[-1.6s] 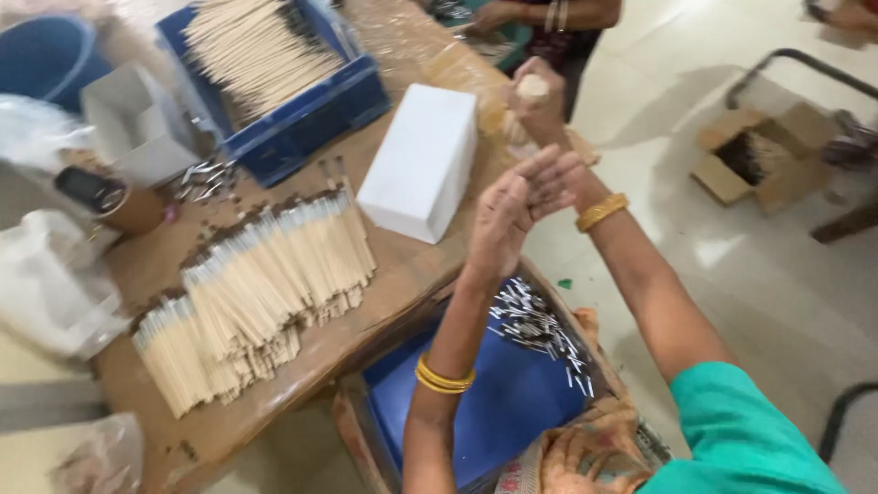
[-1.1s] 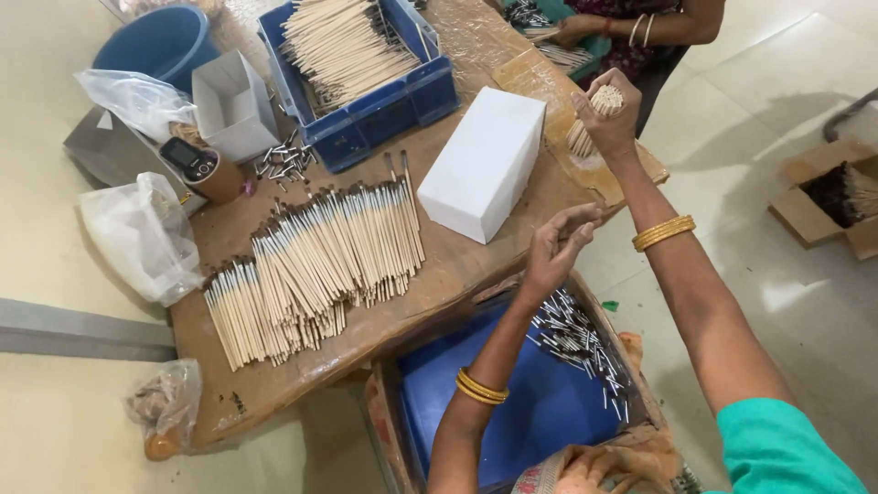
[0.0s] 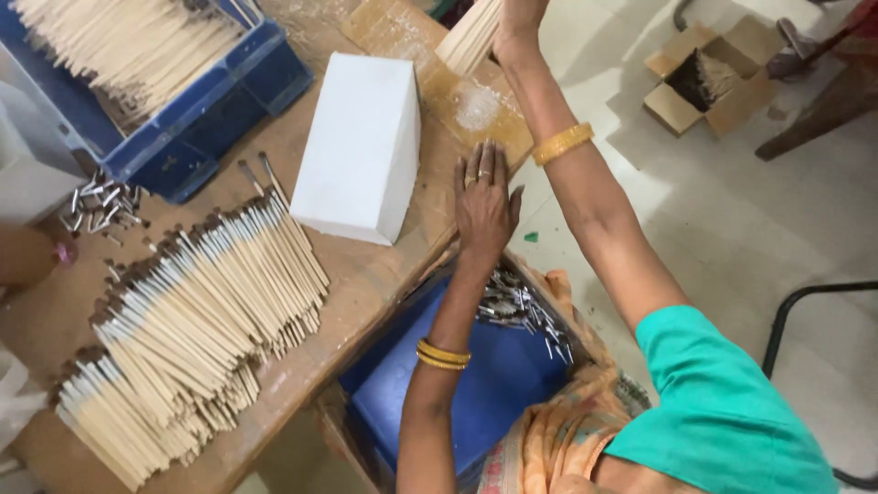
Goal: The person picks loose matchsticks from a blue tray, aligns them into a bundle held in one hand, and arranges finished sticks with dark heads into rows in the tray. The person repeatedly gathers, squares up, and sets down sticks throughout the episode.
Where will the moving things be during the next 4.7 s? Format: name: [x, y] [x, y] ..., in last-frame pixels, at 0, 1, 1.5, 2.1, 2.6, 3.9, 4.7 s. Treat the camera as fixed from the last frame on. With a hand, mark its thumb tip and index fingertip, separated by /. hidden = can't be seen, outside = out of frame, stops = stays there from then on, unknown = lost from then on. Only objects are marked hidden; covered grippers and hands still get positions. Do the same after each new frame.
bundle of wooden sticks: [473, 34] [492, 89] [601, 180] [587, 231] [576, 257] [518, 288] [520, 250]
left hand: [521, 189]/[497, 148] [533, 203]/[515, 165] [532, 220]/[525, 191] outside outside [499, 394]/[502, 370] [492, 350]/[495, 327]
right hand: [444, 16]/[460, 23] [460, 61]/[480, 49] [646, 130]/[647, 149] [627, 186]/[629, 202] [612, 210]/[614, 226] [545, 232]/[550, 246] [558, 199]/[560, 211]

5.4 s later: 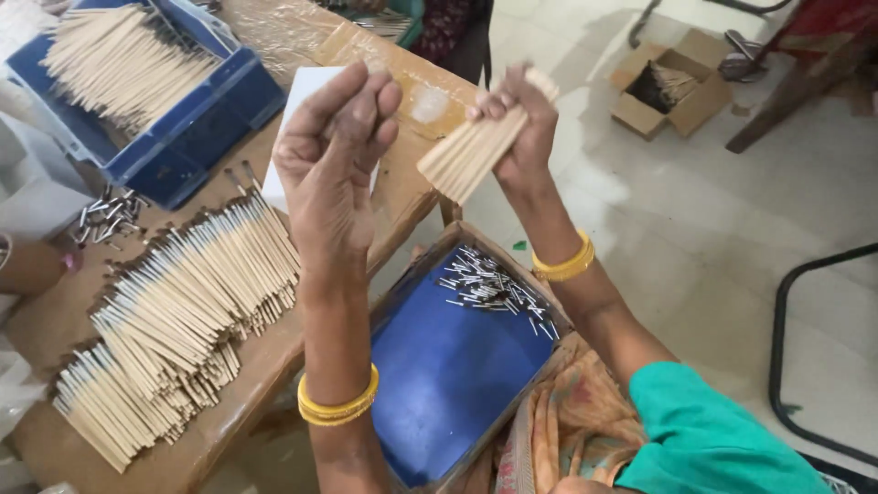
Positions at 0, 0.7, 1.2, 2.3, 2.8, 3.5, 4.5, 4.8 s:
bundle of wooden sticks: [477, 147] [474, 230] [420, 344] [407, 360] [405, 365] [410, 382] stops
thin wooden brush with dark head: hidden hidden hidden hidden hidden [437, 353] [376, 388] [376, 388]
left hand: [356, 105]/[353, 70] [458, 297]/[475, 299] [445, 346]/[442, 338] [438, 366]/[431, 353] [431, 365]/[421, 358] [441, 381]/[438, 375] [438, 379]/[427, 375] [443, 371]/[437, 365]
right hand: [512, 78]/[515, 76] [448, 274]/[450, 283] [496, 388]/[476, 376] [425, 330]/[413, 310] [462, 292]/[458, 284] [443, 300]/[443, 306] [436, 278]/[432, 274] [439, 300]/[439, 303]

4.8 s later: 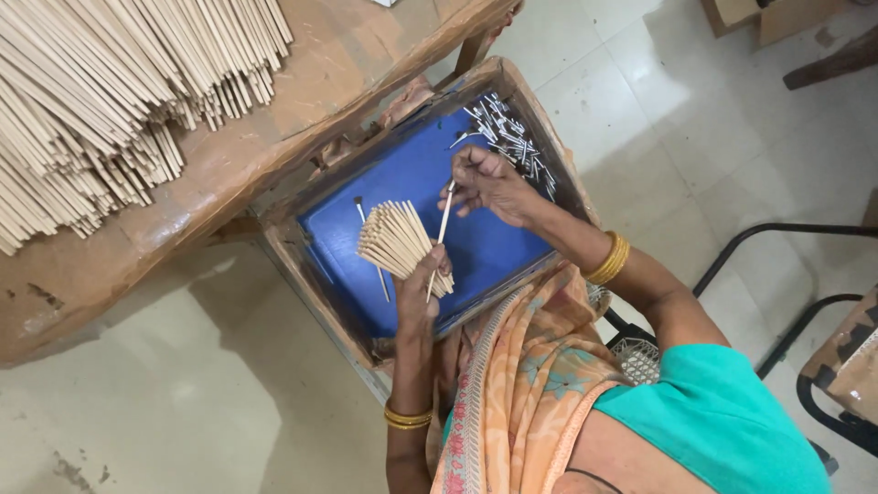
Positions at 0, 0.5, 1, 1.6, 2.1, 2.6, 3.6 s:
bundle of wooden sticks: [401, 247] [423, 248] [403, 246] [398, 257] [387, 247] [380, 242] hidden
thin wooden brush with dark head: [442, 236] [452, 225] [453, 229] [464, 219] stops
left hand: [438, 250]/[431, 241] [447, 251]/[437, 244] [446, 255]/[440, 247] [427, 265]/[415, 253] [418, 254]/[400, 236] [407, 251]/[388, 228] unknown
right hand: [461, 169]/[457, 172] [460, 189]/[466, 192] [464, 190]/[467, 190] [466, 158]/[470, 147] [495, 149]/[489, 132] [505, 168]/[505, 167] [503, 176]/[502, 172]

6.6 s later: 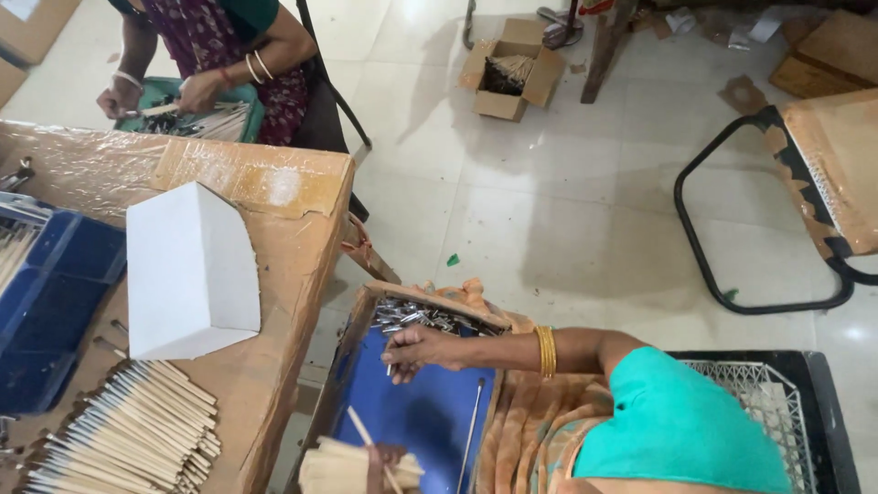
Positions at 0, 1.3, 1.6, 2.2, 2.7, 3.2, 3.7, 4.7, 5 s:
bundle of wooden sticks: [354, 468] hidden [416, 453] [382, 490] [379, 486] [372, 479] [372, 474] [395, 485] [380, 468]
thin wooden brush with dark head: [375, 450] outside stops
thin wooden brush with dark head: hidden hidden hidden hidden [402, 461] [396, 453] [398, 448] outside outside
right hand: [387, 354]/[390, 362] [415, 387]/[403, 380] [407, 327]/[396, 320] [390, 341]/[369, 331] [395, 335]/[383, 329] [392, 340]/[378, 333] [374, 367]/[368, 352] [393, 330]/[383, 326] [393, 333]/[386, 331]

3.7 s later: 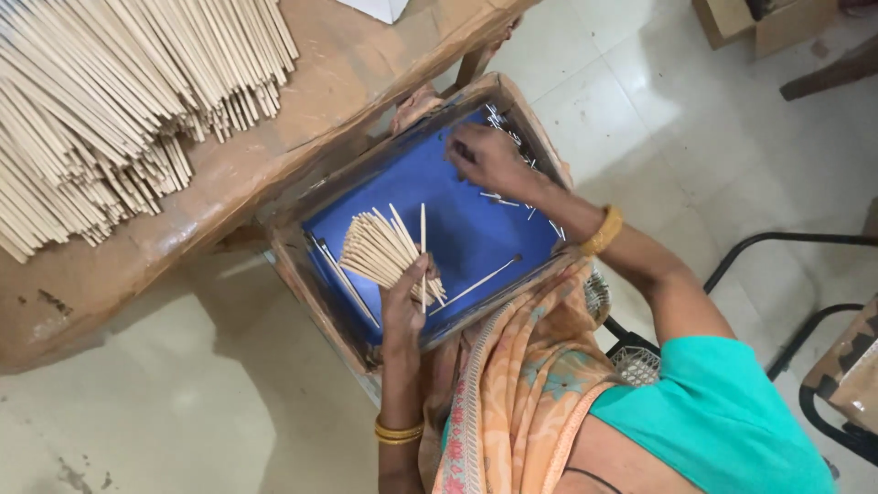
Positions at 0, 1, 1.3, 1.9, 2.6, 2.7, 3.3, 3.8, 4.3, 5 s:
bundle of wooden sticks: [387, 257] [391, 277] [393, 256] [396, 257] [441, 286] [430, 285] [391, 270] [395, 270] [408, 286] [390, 269]
thin wooden brush with dark head: [423, 255] [345, 278] stops
thin wooden brush with dark head: hidden hidden hidden [427, 261] [443, 248] [430, 242] [338, 276] stops
thin wooden brush with dark head: hidden hidden hidden hidden hidden hidden [416, 265] [418, 268] [335, 273] [335, 273]
left hand: [426, 261]/[417, 249] [423, 281]/[412, 277] [428, 266]/[416, 262] [428, 261]/[426, 256] [445, 294]/[433, 274] [437, 287]/[423, 274] [427, 275]/[422, 263] [430, 281]/[431, 269] [426, 294]/[418, 281] [427, 275]/[425, 268]
right hand: [452, 168]/[457, 149] [482, 147]/[476, 135] [482, 150]/[476, 142] [451, 184]/[451, 180] [451, 223]/[452, 229] [447, 217]/[446, 224] [443, 203]/[442, 201] [456, 210]/[459, 213] [456, 199]/[449, 182] [449, 203]/[444, 205]

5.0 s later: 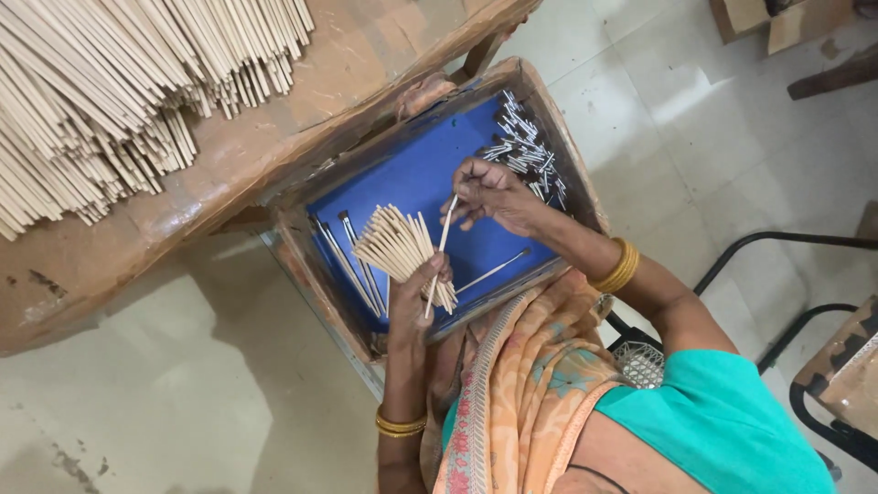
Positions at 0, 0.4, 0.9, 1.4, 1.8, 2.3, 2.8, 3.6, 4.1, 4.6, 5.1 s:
bundle of wooden sticks: [399, 251] [438, 263] [387, 266] [398, 251] [440, 265] [386, 266] [394, 259] [386, 278] [391, 259] [438, 278] [393, 278]
thin wooden brush with dark head: [440, 251] [455, 221] [360, 247] stops
thin wooden brush with dark head: hidden hidden [416, 270] [431, 245] [449, 216] [369, 226] stops
thin wooden brush with dark head: hidden hidden hidden hidden hidden [414, 273] [431, 263] [417, 239] stops
thin wooden brush with dark head: hidden hidden hidden hidden hidden hidden hidden hidden [433, 259] [444, 234] [431, 264]
left hand: [437, 258]/[435, 250] [441, 267]/[431, 251] [420, 276]/[408, 271] [439, 262]/[435, 250] [441, 268]/[435, 256] [421, 275]/[407, 266] [434, 268]/[428, 258] [419, 284]/[405, 281] [430, 268]/[428, 257] [434, 273]/[425, 256] [421, 284]/[411, 280]
right hand: [464, 184]/[458, 186] [462, 191]/[462, 196] [485, 128]/[481, 121] [457, 195]/[455, 197] [455, 201]/[453, 202] [459, 142]/[452, 128] [451, 193]/[453, 196] [487, 129]/[479, 114] [449, 188]/[448, 193] [446, 204]/[447, 206] [477, 135]/[476, 128]

